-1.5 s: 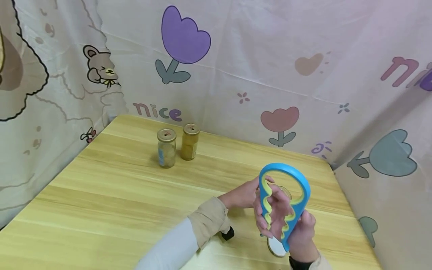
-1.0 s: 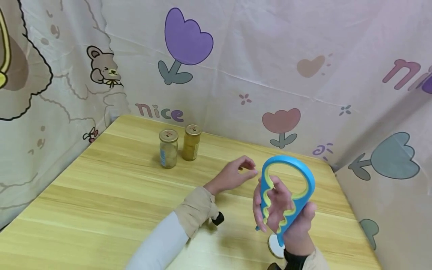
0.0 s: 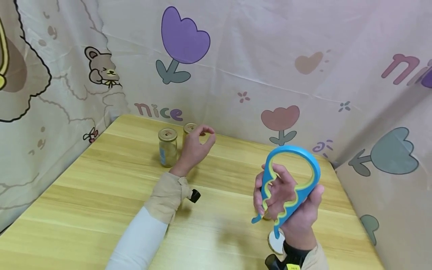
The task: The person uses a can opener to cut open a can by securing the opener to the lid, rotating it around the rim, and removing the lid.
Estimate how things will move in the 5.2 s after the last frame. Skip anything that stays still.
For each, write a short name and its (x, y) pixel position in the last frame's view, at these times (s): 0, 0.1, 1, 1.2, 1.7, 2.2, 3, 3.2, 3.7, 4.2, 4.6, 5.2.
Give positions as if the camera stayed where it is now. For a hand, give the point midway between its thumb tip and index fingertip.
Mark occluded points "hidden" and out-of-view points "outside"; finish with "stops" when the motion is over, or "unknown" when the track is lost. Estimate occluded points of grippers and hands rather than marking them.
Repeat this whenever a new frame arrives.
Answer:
blue and yellow jar opener: (287, 186) (288, 185) (283, 187) (281, 188) (283, 190) (285, 189) (294, 184) (297, 184) (303, 183) (292, 178) (275, 176) (264, 181)
slim glass jar of yellow fruit: (188, 137) (188, 137) (188, 137) (196, 138) (201, 142) (208, 149) (223, 160) (227, 161) (234, 167) (241, 174) (242, 177) (240, 180)
small gold jar lid with white underside: (191, 127) (191, 127) (191, 127) (194, 127) (200, 131) (206, 137) (222, 147) (225, 149) (233, 155) (240, 162) (242, 166) (243, 168)
left hand: (209, 134) (206, 132) (190, 126) (189, 126) (196, 130) (205, 135) (223, 147) (227, 150) (234, 157) (242, 166) (246, 171) (248, 175)
right hand: (293, 177) (293, 177) (288, 174) (286, 174) (295, 177) (299, 179) (300, 172) (304, 172) (309, 174) (288, 173) (267, 170) (260, 176)

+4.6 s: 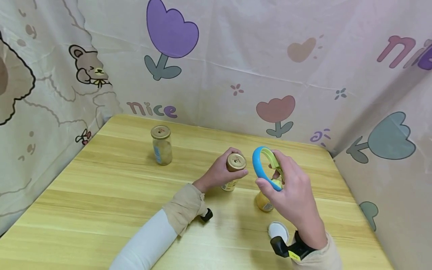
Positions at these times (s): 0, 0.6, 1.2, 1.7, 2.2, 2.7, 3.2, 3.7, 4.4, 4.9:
blue and yellow jar opener: (269, 170) (259, 175) (251, 175) (249, 173) (250, 175) (250, 176) (250, 177) (251, 178) (249, 181) (247, 184)
slim glass jar of yellow fruit: (232, 173) (233, 176) (232, 182) (232, 183) (233, 185) (232, 185) (232, 186) (232, 187) (230, 192) (229, 195)
small gold jar lid with white underside: (236, 161) (238, 163) (239, 167) (237, 166) (238, 167) (238, 168) (238, 169) (239, 170) (236, 175) (235, 179)
left hand: (241, 166) (244, 169) (243, 170) (241, 172) (241, 174) (243, 174) (242, 175) (243, 176) (242, 181) (242, 187)
right hand: (260, 165) (254, 170) (233, 174) (230, 173) (232, 175) (233, 175) (233, 176) (233, 177) (232, 181) (229, 183)

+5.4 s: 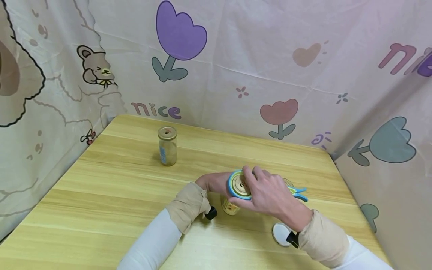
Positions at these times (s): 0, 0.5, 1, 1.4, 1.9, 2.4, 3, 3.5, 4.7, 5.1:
blue and yellow jar opener: (254, 187) (254, 187) (254, 187) (255, 185) (258, 186) (261, 190) (265, 199) (270, 205) (245, 229) (261, 243)
slim glass jar of yellow fruit: (234, 201) (234, 202) (234, 202) (234, 202) (234, 201) (234, 200) (235, 198) (237, 195) (237, 188) (238, 188)
small gold jar lid with white underside: (241, 184) (242, 185) (242, 185) (243, 185) (246, 184) (249, 189) (254, 197) (258, 205) hidden (249, 240)
right hand: (235, 191) (235, 191) (234, 190) (235, 190) (238, 190) (241, 194) (245, 203) (249, 210) (247, 236) (244, 241)

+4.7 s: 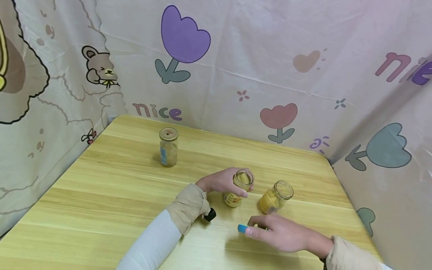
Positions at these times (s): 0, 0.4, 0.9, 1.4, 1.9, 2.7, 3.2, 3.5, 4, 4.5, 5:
blue and yellow jar opener: (246, 229) (261, 243) (262, 247) (262, 248) (265, 248) stops
small gold jar lid with white underside: hidden (250, 241) (247, 243) (246, 243) (249, 241) (248, 239) (247, 239) (247, 238) (232, 238) stops
right hand: (247, 236) (244, 241) (240, 244) (240, 245) (241, 244) stops

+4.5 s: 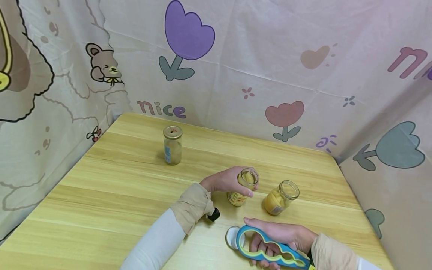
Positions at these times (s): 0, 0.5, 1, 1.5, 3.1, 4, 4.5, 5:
blue and yellow jar opener: (268, 248) (269, 246) (267, 228) (262, 214) (255, 183) stops
slim glass jar of yellow fruit: (242, 188) (243, 186) (246, 184) (247, 180) hidden (248, 193) stops
left hand: (252, 192) (254, 189) (257, 185) (256, 182) (245, 179) (201, 126) (185, 126) (174, 126)
right hand: (246, 246) (247, 243) (248, 218) (251, 204) (248, 175) (245, 171) (246, 172) (242, 174)

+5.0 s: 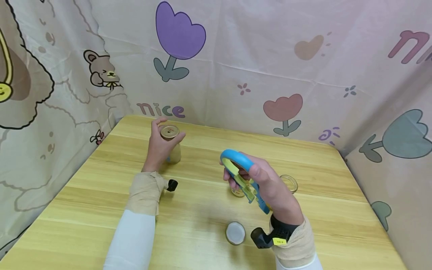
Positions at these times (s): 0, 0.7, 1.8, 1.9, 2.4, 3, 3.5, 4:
blue and yellow jar opener: (243, 175) (239, 175) (222, 172) (222, 172) (221, 172) (225, 167) (224, 166) (221, 170)
gold-lidded jar of pale fruit with blue label: (171, 145) (174, 147) (191, 156) (193, 156) (195, 158) (201, 165) (206, 169) (208, 174)
left hand: (170, 126) (177, 138) (197, 153) (198, 154) (201, 156) (206, 164) (212, 170) (214, 175)
right hand: (230, 170) (227, 172) (210, 174) (210, 175) (208, 175) (213, 169) (210, 167) (208, 169)

